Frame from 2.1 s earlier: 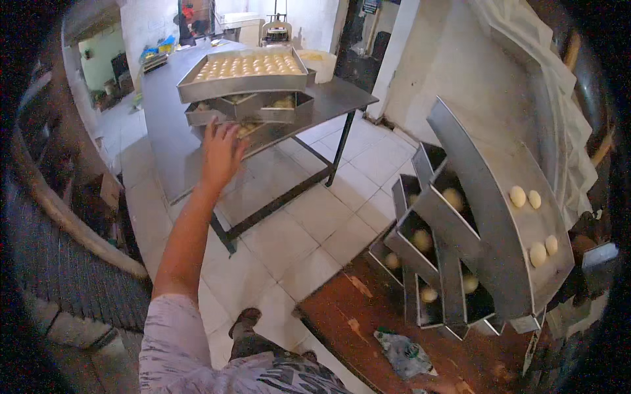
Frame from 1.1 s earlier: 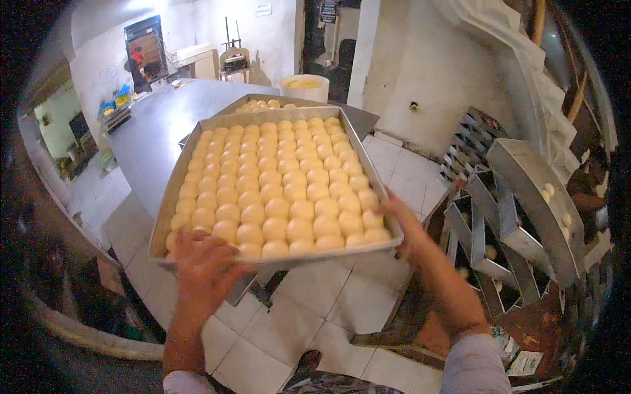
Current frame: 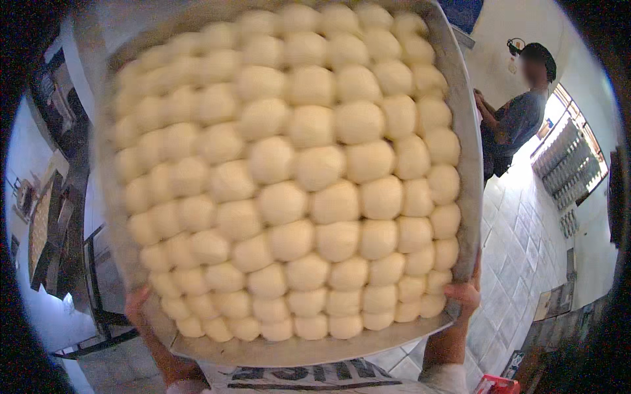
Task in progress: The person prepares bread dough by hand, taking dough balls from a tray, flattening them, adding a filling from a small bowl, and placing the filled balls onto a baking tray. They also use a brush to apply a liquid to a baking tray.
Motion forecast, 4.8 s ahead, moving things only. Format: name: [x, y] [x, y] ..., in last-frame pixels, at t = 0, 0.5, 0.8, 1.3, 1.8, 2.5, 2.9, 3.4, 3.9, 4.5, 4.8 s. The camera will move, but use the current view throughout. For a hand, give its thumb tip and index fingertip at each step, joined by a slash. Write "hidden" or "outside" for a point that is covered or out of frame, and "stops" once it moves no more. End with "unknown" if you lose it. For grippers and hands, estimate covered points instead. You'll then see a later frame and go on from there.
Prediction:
metal tray full of dough balls: [291, 177] [331, 202] [325, 210] [350, 215] [343, 213] stops
flat empty green and white filling bag: [267, 147] [267, 147] [267, 147] [267, 147] [267, 147] [292, 371] [337, 343] [368, 389] [313, 380] hidden hidden
dough ball: hidden hidden hidden hidden hidden [217, 281] [134, 334] [115, 319] [135, 320] [155, 332] [136, 331]
left hand: [199, 272]/[191, 239] [233, 244]/[243, 203] [231, 251]/[233, 208] [234, 238]/[237, 198] [231, 243]/[229, 216] [209, 293]/[229, 282] [131, 339]/[141, 331] [115, 318]/[121, 309] [139, 319]/[144, 315] [156, 337]/[158, 326] [146, 339]/[148, 328]
right hand: [439, 302]/[464, 225] [464, 284]/[468, 241] [462, 272]/[462, 225] [466, 274]/[465, 232] [456, 257]/[460, 232] [300, 346]/[303, 325] [348, 331]/[353, 306] [371, 373]/[390, 367] [307, 380]/[316, 378] [383, 384]/[381, 379] [132, 356]/[133, 348]

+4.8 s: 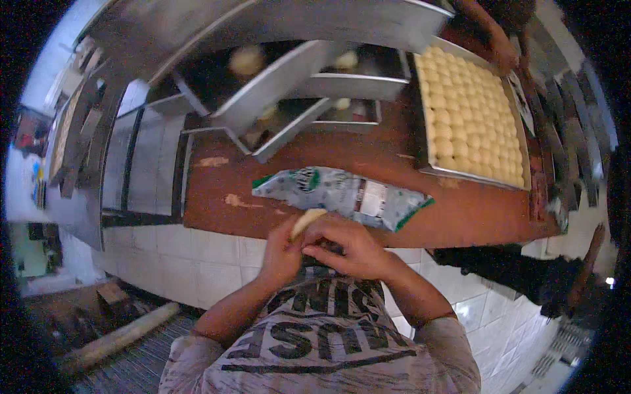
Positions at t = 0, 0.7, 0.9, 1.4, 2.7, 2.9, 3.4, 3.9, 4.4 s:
dough ball: [307, 223] [197, 208] [204, 201] [239, 195] [281, 210] [268, 198] [263, 231] [256, 206] [237, 217]
left hand: [310, 233]/[309, 219] [210, 210]/[211, 201] [221, 204]/[217, 191] [259, 203]/[255, 187] [310, 210]/[305, 184] [262, 165]/[288, 170] [267, 175]/[300, 191] [308, 213]/[295, 146] [304, 216]/[290, 172]
right hand: [316, 254]/[315, 242] [330, 206]/[320, 171] [296, 208]/[298, 174] [294, 196]/[298, 169] [309, 195]/[304, 176] [302, 196]/[298, 178] [302, 219]/[297, 204] [297, 180]/[290, 180] [291, 241]/[247, 217]

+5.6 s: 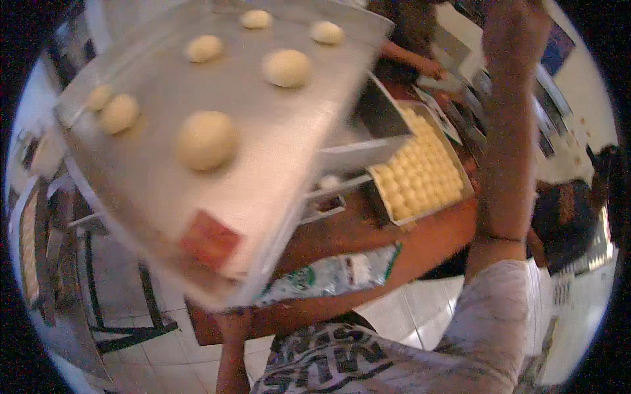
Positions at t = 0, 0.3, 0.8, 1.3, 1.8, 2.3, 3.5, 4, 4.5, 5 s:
dough ball: hidden [390, 188] [424, 155] [235, 321] [253, 298] [260, 290] [324, 282] [331, 285] [322, 311] [299, 286]
left hand: [243, 300]/[233, 293] [236, 301]/[229, 296] [285, 307]/[281, 299] [233, 317]/[235, 309] [253, 302]/[243, 294] [270, 302]/[263, 292] [334, 282]/[328, 273] [349, 285]/[345, 279] [272, 274]/[327, 242] [316, 278]/[297, 279]
right hand: outside [394, 191]/[390, 185] [434, 166]/[432, 154] [318, 278]/[318, 257] [296, 293]/[284, 274] [287, 289]/[277, 270] [343, 286]/[338, 274] [343, 280]/[337, 270] [341, 314]/[339, 307] [336, 289]/[323, 264]

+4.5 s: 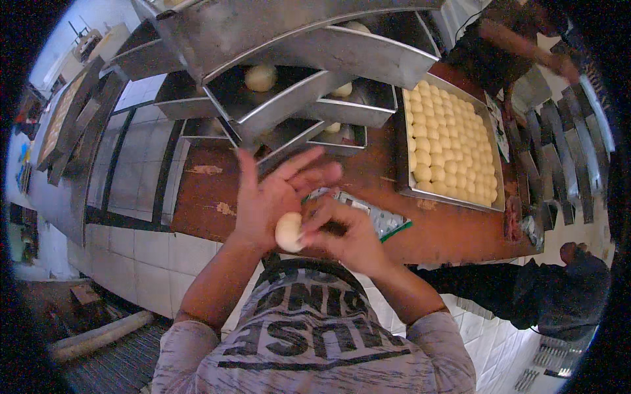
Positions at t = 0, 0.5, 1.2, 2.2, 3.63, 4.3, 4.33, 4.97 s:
full green and white filling bag: [357, 215] [357, 215] [357, 215] [357, 215] [357, 215] [322, 205] [323, 205] [339, 212]
dough ball: [290, 232] [280, 201] hidden outside stops
dough ball: hidden hidden hidden [415, 167] [276, 202] [234, 201] [238, 200] [234, 204]
left hand: [251, 155]/[324, 160] [298, 194]/[281, 187] [234, 201]/[225, 190] [223, 202]/[216, 195] [270, 212]/[269, 198] [240, 212]/[235, 199] [244, 213]/[239, 197] [238, 232]/[227, 196]
right hand: [304, 239]/[307, 231] [311, 208]/[306, 169] unknown

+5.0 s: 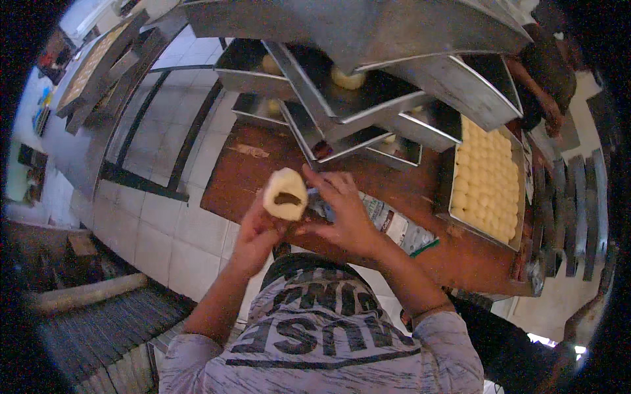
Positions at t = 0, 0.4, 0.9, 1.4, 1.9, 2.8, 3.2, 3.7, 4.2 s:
dough ball: [285, 194] [332, 203] [377, 217] [374, 214] [358, 217] [370, 210] [362, 202] hidden outside
left hand: [284, 225]/[278, 184] [335, 203]/[340, 186] [369, 208]/[374, 201] [372, 191]/[377, 197] [365, 184]/[367, 201] [401, 252]/[410, 188] [376, 211]/[365, 188] [276, 189]/[266, 174] [282, 192]/[267, 170]
right hand: [304, 216]/[309, 174] [345, 222]/[346, 205] [387, 215]/[393, 203] [388, 219]/[388, 210] [385, 222]/[390, 208] [402, 205]/[395, 202] [377, 229]/[381, 192] unknown

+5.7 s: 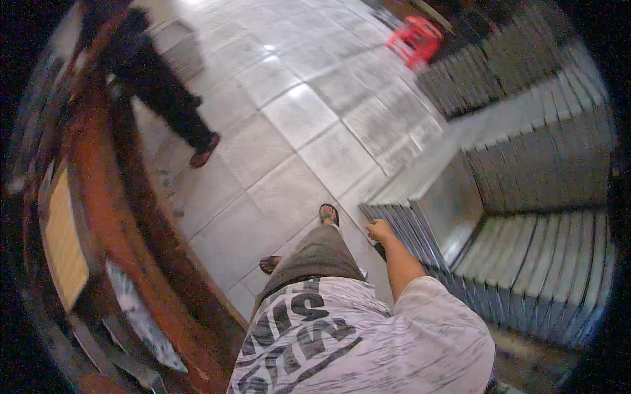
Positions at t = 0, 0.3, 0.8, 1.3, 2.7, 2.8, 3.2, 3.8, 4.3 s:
empty metal baking tray: [449, 209] [455, 202] [464, 194] [464, 163] hidden hidden hidden hidden hidden
left hand: [190, 310]/[188, 310] [197, 191]/[185, 194] [305, 245]/[298, 243] [321, 200]/[319, 191] [204, 372]/[205, 383] [206, 371]/[206, 382] outside unknown
right hand: [364, 226]/[367, 226] [408, 224]/[413, 224] [431, 232]/[431, 229] [488, 187]/[483, 178] unknown

